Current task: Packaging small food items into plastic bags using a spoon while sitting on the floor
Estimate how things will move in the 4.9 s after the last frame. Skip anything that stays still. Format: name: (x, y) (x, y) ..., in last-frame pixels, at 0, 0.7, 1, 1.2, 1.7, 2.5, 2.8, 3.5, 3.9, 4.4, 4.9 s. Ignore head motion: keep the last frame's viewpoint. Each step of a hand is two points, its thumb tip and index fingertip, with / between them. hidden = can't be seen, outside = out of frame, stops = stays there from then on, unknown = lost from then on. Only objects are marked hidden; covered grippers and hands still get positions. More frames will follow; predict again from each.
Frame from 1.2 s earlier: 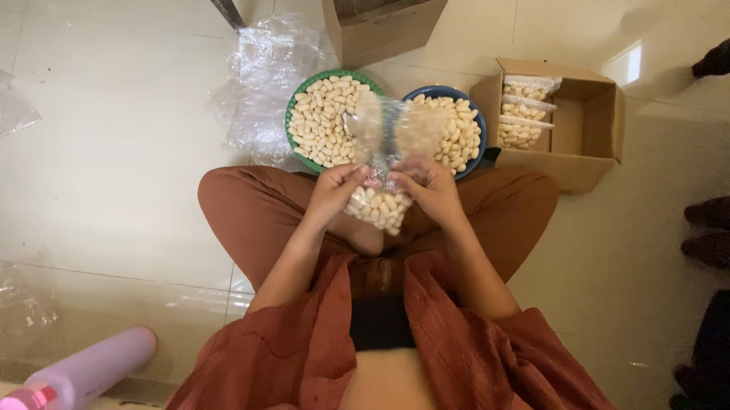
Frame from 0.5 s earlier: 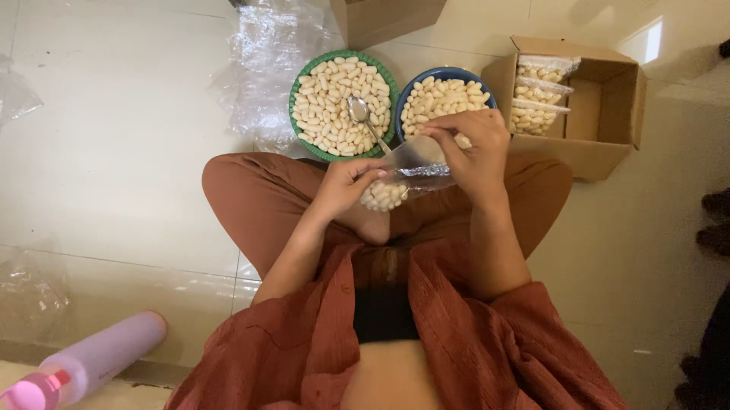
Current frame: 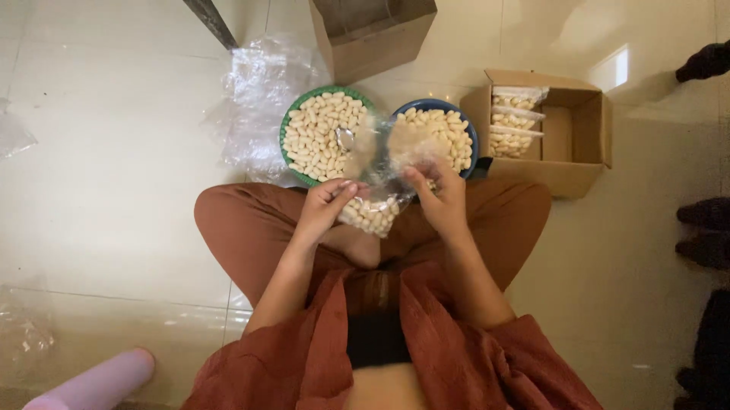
clear plastic bag of pale snacks: (380, 191) (373, 186) (371, 191) (378, 196) (378, 178) (398, 115) (394, 208) (391, 182) (381, 188) (383, 193) (390, 205)
left hand: (356, 184)/(363, 181) (352, 173)/(356, 150) (357, 187)/(358, 162) (355, 183)/(351, 169) (351, 170)/(348, 174) (355, 157)/(337, 163) (350, 176)/(348, 158) (346, 169)/(360, 139) (366, 165)/(365, 160) (374, 182)/(378, 176) (382, 198)/(381, 187)
right hand: (406, 170)/(409, 169) (412, 165)/(404, 152) (390, 190)/(392, 179) (392, 186)/(396, 178) (410, 165)/(401, 162) (414, 157)/(457, 142) (416, 174)/(408, 181) (424, 150)/(417, 155) (421, 182)/(390, 154) (391, 183)/(391, 179) (395, 194)/(401, 194)

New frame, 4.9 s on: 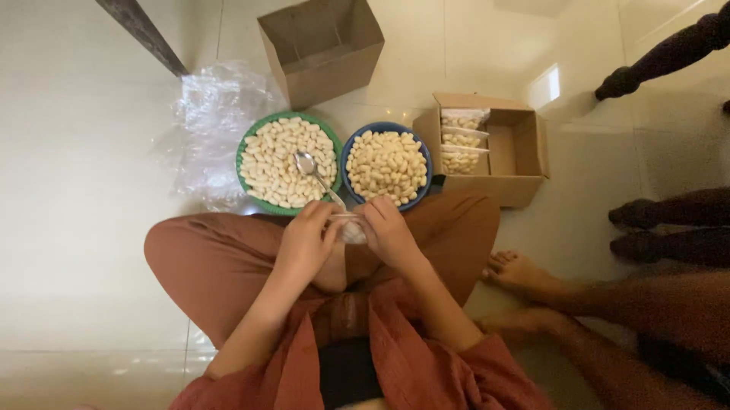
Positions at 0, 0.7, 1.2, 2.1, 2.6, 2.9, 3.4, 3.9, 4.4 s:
clear plastic bag of pale snacks: (351, 229) (337, 219) (340, 218) (335, 177) (332, 189) (333, 192) (334, 201) (336, 195) (329, 174)
left hand: (343, 224)/(341, 213) (331, 212)/(329, 208) (332, 212)/(328, 208) (323, 196)/(314, 206) (335, 210)/(332, 193) (334, 215)/(334, 201) (338, 209)/(315, 178) (327, 201)/(335, 204) (323, 192)/(302, 204)
right hand: (356, 218)/(361, 218) (346, 217)/(344, 210) (345, 213)/(348, 210) (352, 194)/(364, 206) (343, 208)/(354, 205) (341, 208)/(341, 196) (349, 210)/(347, 202) (343, 200)/(344, 205) (346, 195)/(364, 202)

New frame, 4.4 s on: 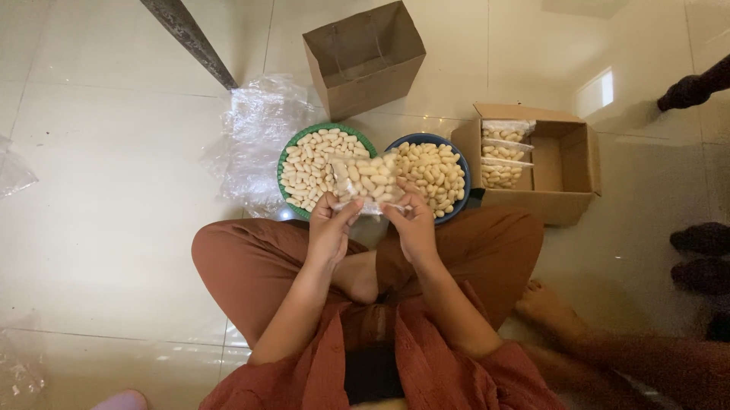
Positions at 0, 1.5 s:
clear plastic bag of pale snacks: (367, 182) (371, 210)
left hand: (361, 200)/(340, 210) (380, 227)/(362, 179)
right hand: (383, 204)/(401, 211) (375, 238)/(381, 191)

